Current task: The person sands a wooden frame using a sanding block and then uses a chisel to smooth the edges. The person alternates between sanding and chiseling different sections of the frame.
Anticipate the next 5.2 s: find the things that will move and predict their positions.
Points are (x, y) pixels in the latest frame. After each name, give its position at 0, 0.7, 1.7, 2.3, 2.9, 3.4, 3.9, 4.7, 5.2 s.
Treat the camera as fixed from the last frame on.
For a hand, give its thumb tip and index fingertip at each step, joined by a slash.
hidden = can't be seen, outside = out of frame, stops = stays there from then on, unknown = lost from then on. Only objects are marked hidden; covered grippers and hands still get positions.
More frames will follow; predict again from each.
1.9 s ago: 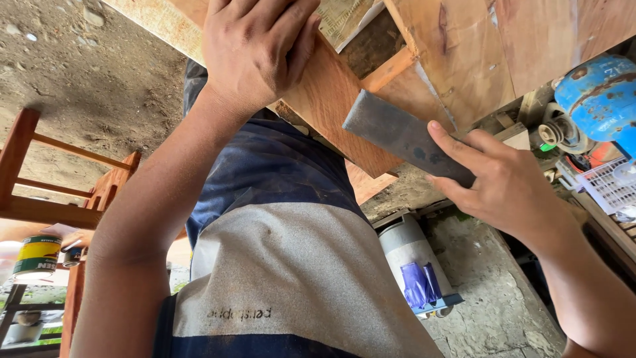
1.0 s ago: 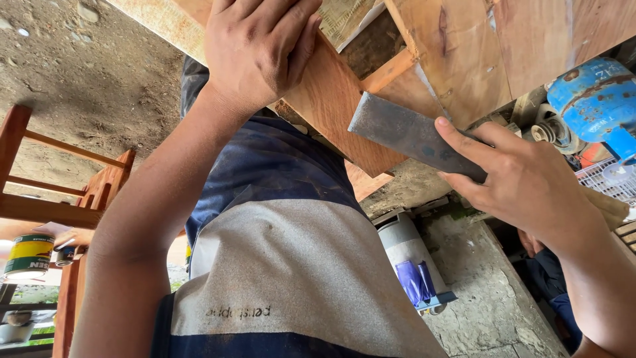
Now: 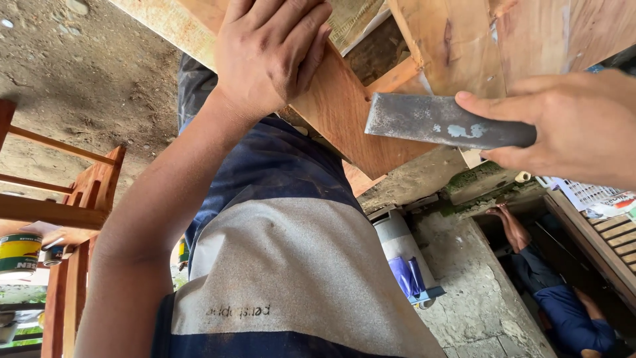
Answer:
wide steel chisel with wooden handle: (497, 131) (501, 119) (508, 101) (461, 160) (444, 165) (522, 107) (479, 141) (418, 189) (412, 157)
left hand: (327, 23)/(328, 11) (328, 18)/(328, 10) (323, 15)/(326, 8) (327, 12)/(327, 7) (328, 11)/(328, 9) (375, 122)/(385, 86) (363, 111)/(376, 77) (392, 103)/(400, 71) (390, 107)/(412, 71)
right hand: (493, 148)/(465, 102) (489, 149)/(464, 82) (497, 132)/(472, 67) (442, 181)/(443, 126) (428, 188)/(434, 133) (502, 110)/(551, 67) (463, 164)/(483, 119) (406, 199)/(401, 185) (392, 171)/(447, 136)

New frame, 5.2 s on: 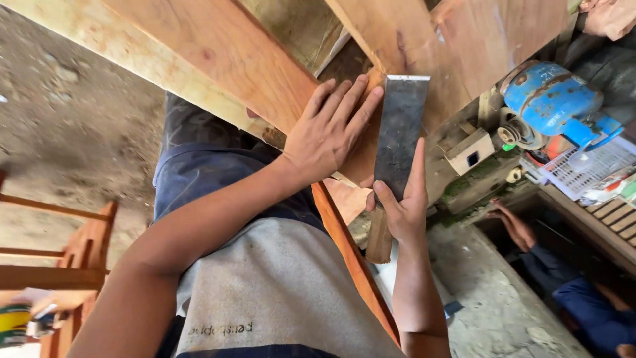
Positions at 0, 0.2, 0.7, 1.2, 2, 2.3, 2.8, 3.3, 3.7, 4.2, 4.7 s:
wide steel chisel with wooden handle: (395, 164) (394, 162) (396, 163) (395, 158) (397, 162) (396, 164) (397, 165) (387, 174) (382, 174) (363, 173) (379, 178)
left hand: (366, 123)/(379, 89) (358, 125)/(379, 95) (357, 123)/(381, 94) (356, 122)/(380, 90) (354, 122)/(376, 93) (354, 119)/(376, 89) (356, 118)/(377, 87) (347, 120)/(364, 97) (351, 115)/(373, 91) (341, 113)/(363, 82) (346, 109)/(347, 80)
right hand: (379, 180)/(421, 141) (383, 179)/(421, 138) (383, 180)/(423, 140) (383, 175)/(421, 137) (387, 180)/(422, 140) (384, 181)/(423, 139) (385, 179)/(424, 137) (377, 189)/(410, 148) (368, 183)/(411, 139) (355, 176)/(401, 138) (373, 198)/(397, 153)

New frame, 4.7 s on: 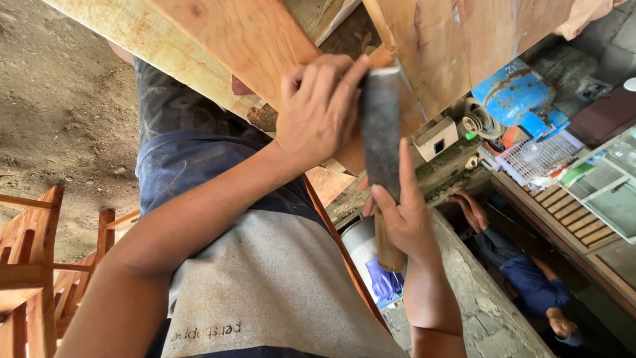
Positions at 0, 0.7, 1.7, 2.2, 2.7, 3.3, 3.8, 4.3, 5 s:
wide steel chisel with wooden handle: (384, 167) (399, 158) (437, 116) (448, 111) (444, 126) (443, 106) (449, 86) (472, 64) (430, 147)
left hand: (356, 90)/(362, 57) (363, 98)/(391, 73) (364, 96)/(400, 66) (361, 99)/(399, 68) (365, 94)/(405, 66) (363, 93)/(399, 62) (359, 96)/(398, 63) (360, 100)/(397, 71) (366, 103)/(403, 75)
right hand: (377, 188)/(404, 142) (388, 173)/(429, 128) (439, 133)/(458, 87) (448, 131)/(471, 80) (445, 142)/(463, 90) (445, 125)/(462, 78) (452, 102)/(465, 55) (471, 71)/(503, 13) (425, 162)/(454, 111)

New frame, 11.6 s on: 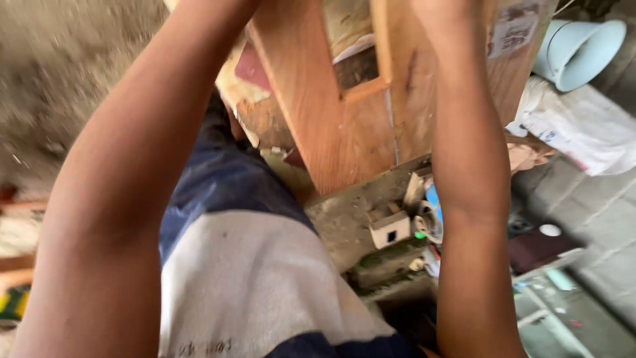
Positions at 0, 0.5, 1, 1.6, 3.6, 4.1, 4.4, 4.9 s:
folded reddish-brown sandpaper: hidden (475, 135) (473, 132) (402, 171) hidden (405, 72) (409, 76) (435, 118)

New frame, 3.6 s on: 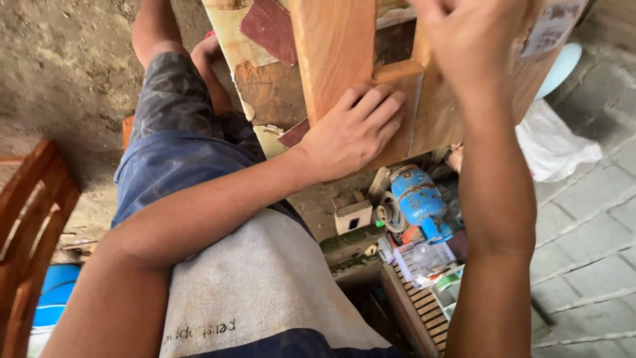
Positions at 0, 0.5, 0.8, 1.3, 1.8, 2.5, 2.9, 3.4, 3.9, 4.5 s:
wide steel chisel with wooden handle: outside outside outside outside outside outside outside outside (431, 16) (339, 161)
folded reddish-brown sandpaper: hidden (443, 47) (447, 53) (458, 105) (467, 144) (467, 138) (460, 136) (468, 145) (468, 145) hidden
left hand: (386, 127)/(399, 106) (386, 128)/(401, 106) (395, 122)/(401, 106) (381, 130)/(395, 108) (407, 112)/(416, 59) (419, 103)/(430, 68) (321, 67)/(326, 52) outside (229, 88)/(288, 29) outside/(460, 7)
right hand: outside/(461, 24) (410, 23)/(459, 58) (412, 40)/(442, 53) (419, 22)/(453, 54) (465, 132)/(465, 139) (475, 135)/(473, 134) (465, 135)/(486, 136) (385, 204)/(417, 199) outside/(454, 31) (312, 189)/(271, 235)

